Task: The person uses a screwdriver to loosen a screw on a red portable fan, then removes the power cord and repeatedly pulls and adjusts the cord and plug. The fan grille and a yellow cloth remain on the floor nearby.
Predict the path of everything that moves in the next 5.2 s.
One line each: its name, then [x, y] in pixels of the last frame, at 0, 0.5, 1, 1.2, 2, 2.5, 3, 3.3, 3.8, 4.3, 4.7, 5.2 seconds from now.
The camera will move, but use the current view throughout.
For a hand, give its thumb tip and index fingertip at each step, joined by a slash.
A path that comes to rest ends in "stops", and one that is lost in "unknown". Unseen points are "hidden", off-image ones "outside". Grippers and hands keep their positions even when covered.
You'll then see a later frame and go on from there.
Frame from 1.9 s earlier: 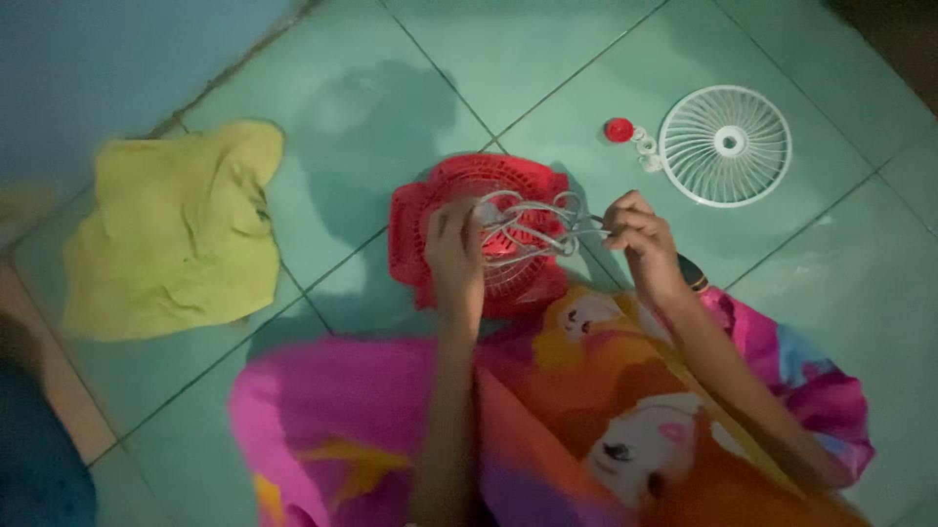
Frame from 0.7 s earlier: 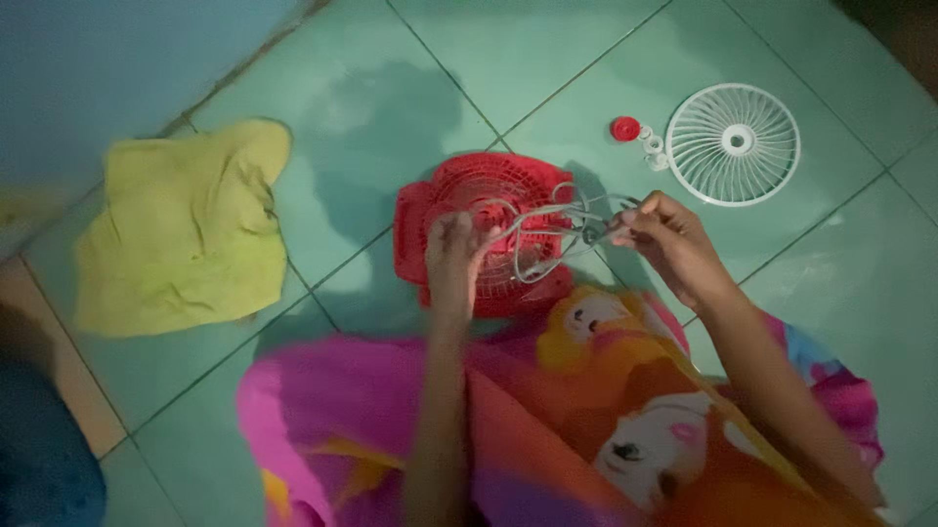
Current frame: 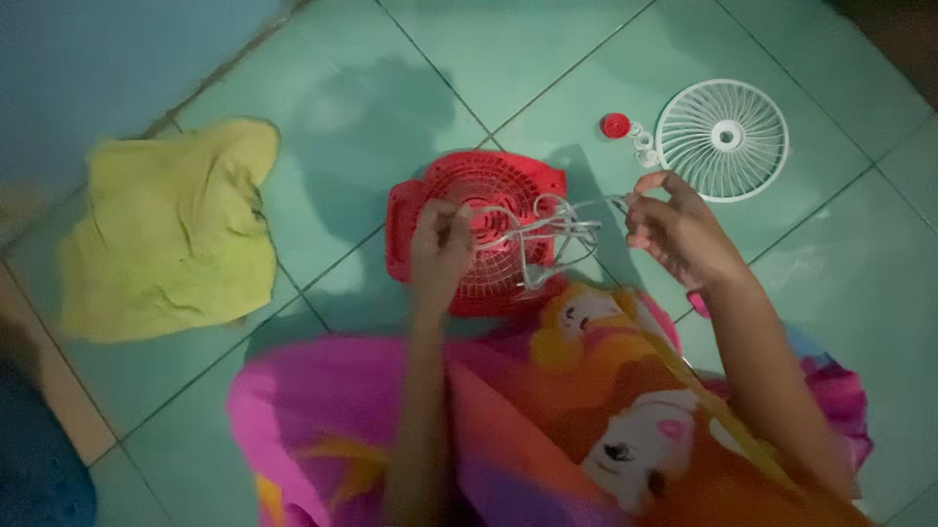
grey power cord with plug: [551, 234] [574, 231] [575, 227] [567, 220] [544, 235] [547, 235] [558, 245] [566, 245] [599, 234] [588, 223] [609, 226] [620, 229]
left hand: [466, 212]/[467, 221] [560, 267]/[519, 258] [543, 267]/[527, 244] [506, 260]/[493, 231] [512, 252]/[513, 232] [511, 248]/[492, 224] [531, 241]/[524, 230] [524, 218]/[537, 231] [584, 221]/[558, 234] [581, 191]/[570, 204] [595, 202]/[580, 216] [578, 260]/[582, 238]
right hand: [636, 203]/[642, 191] [609, 243]/[603, 226] [608, 250]/[598, 254] [625, 229]/[610, 235] [575, 267]/[583, 229] [615, 226]/[613, 238] [578, 255]/[566, 215] [570, 246]/[561, 215] [597, 222]/[608, 208] [616, 210]/[616, 210] [642, 200]/[641, 223] [655, 192]/[679, 219]

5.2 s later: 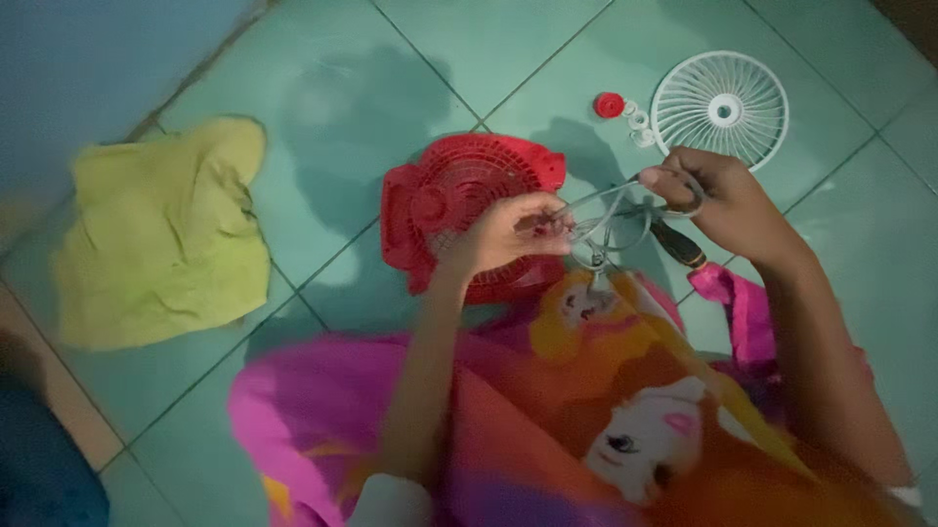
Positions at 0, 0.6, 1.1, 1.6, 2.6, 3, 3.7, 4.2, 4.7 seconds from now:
grey power cord with plug: [610, 214] [603, 200] [591, 189] [584, 197] [595, 195] [601, 195] [601, 184] [601, 195] [584, 199]
left hand: [567, 247]/[571, 225] [569, 182]/[553, 181] [536, 179]/[530, 199] [542, 183]/[550, 198] [565, 217]/[550, 207] [573, 209]/[563, 209] [588, 206]/[577, 198] [584, 222]/[579, 198] [579, 218]/[580, 160]
right hand: [644, 174]/[669, 201] [754, 137]/[713, 157] [667, 181]/[694, 132] [607, 235]/[606, 220] [620, 195]/[621, 192] [624, 184]/[625, 191] [613, 196]/[634, 163] [607, 199]/[622, 152] [599, 188]/[597, 175]

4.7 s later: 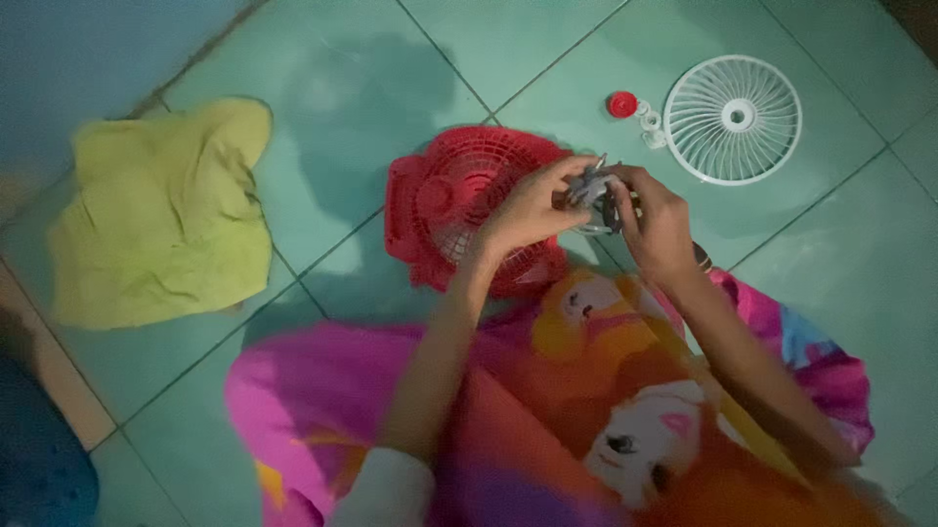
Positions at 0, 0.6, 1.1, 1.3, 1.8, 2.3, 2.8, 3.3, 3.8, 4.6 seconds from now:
grey power cord with plug: [596, 196] [590, 204] [584, 211] [597, 221] [585, 217] [586, 202] [591, 214] [609, 212] [611, 219] [606, 180]
left hand: [591, 215]/[594, 157] [581, 195]/[591, 174] [584, 185]/[588, 189] [601, 204]/[596, 201] [557, 250]/[567, 189] [431, 174]/[459, 180] [421, 138]/[412, 134] [492, 125]/[488, 121] [572, 179]/[546, 123] [519, 180]/[526, 199]
right hand: [613, 185]/[612, 172] [607, 188]/[606, 181] [606, 193]/[606, 185] [603, 202]/[598, 190] [609, 194]/[617, 183] [619, 213]/[632, 213] [604, 231]/[622, 234] [651, 199]/[670, 188] [658, 206]/[657, 223] [725, 161]/[734, 197]

